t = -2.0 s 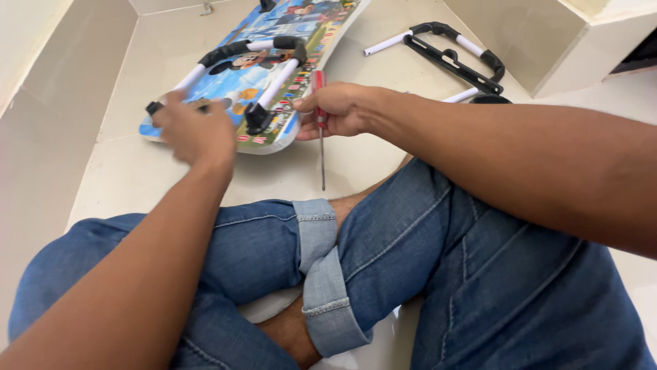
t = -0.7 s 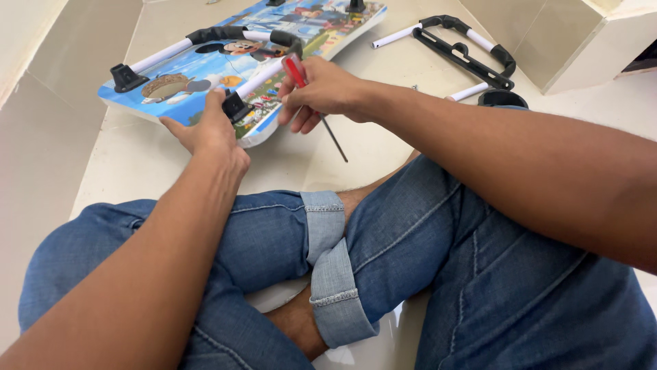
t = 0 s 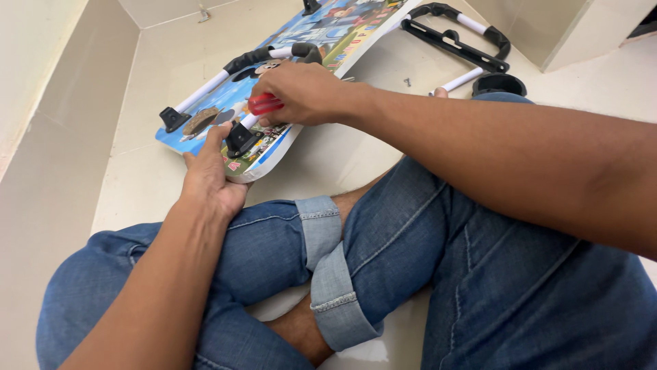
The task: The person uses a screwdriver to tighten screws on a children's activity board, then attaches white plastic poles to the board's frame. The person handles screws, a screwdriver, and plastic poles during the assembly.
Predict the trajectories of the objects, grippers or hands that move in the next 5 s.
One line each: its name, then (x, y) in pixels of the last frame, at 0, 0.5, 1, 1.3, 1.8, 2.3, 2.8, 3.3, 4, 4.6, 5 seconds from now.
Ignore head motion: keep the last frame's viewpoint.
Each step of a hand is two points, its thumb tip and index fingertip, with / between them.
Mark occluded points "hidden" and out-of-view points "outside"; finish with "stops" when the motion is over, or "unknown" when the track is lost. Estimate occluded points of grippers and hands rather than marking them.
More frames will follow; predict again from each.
cartoon-printed activity board: (282, 72) (293, 67) (289, 71) (288, 78) (280, 77) (270, 82) (268, 84) (265, 85) (267, 85) (270, 85) (272, 92)
red-handled screwdriver: (269, 102) (277, 97) (277, 98) (278, 79) (272, 103) (270, 117) (268, 120) (272, 120) (267, 122) (273, 115) (293, 92)
white and black U-shaped leg frame: (269, 53) (289, 51) (285, 54) (259, 61) (273, 58) (267, 58) (269, 59) (267, 58) (265, 59) (269, 57) (259, 68)
left hand: (228, 127)/(193, 139) (238, 125)/(216, 127) (241, 123)/(228, 124) (237, 122)/(220, 123) (235, 122)/(194, 142) (236, 122)/(188, 142) (231, 128)/(188, 141) (227, 135)/(186, 144) (231, 137)/(189, 148) (225, 139)/(212, 149) (220, 157)/(219, 167)
right hand: (263, 125)/(260, 100) (276, 126)/(270, 105) (276, 127)/(268, 107) (268, 99)/(262, 95) (261, 124)/(258, 117) (256, 142)/(257, 132) (255, 148)/(258, 135) (256, 146)/(258, 138) (253, 147)/(255, 120) (258, 148)/(258, 121) (283, 111)/(291, 108)

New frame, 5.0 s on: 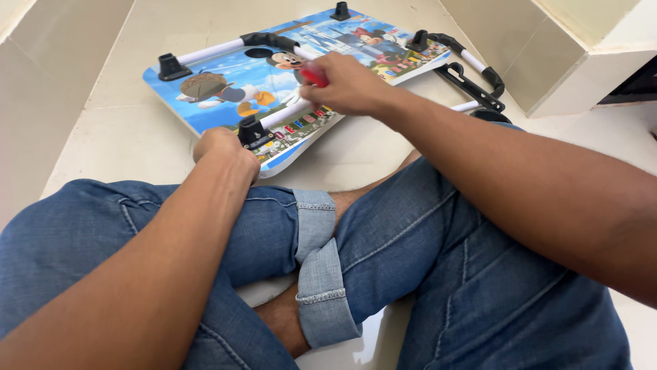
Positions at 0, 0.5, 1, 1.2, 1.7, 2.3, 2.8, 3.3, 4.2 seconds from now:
cartoon-printed activity board: (287, 74) (249, 70) (253, 72) (257, 71) (258, 71) (262, 77) (261, 76) (257, 71) (245, 72)
red-handled screwdriver: (316, 77) (326, 131) (335, 138) (340, 134) (340, 135) (342, 135) (340, 133) (343, 122) (347, 105)
white and black U-shaped leg frame: (287, 45) (241, 40) (249, 45) (254, 44) (255, 44) (257, 52) (260, 52) (256, 45) (243, 47)
left hand: (222, 128)/(216, 139) (209, 132)/(214, 137) (226, 138)/(243, 139) (229, 138)/(250, 138) (230, 130)/(247, 135) (214, 92)/(208, 98) (292, 162)/(274, 140) (286, 139)/(263, 132) (273, 145)/(255, 134)
right hand: (303, 93)/(310, 93) (290, 131)/(299, 139) (307, 121)/(309, 128) (315, 114)/(316, 122) (318, 112)/(318, 122) (321, 114)/(326, 125) (321, 111)/(322, 117) (321, 92)/(317, 103) (350, 90)/(345, 92)

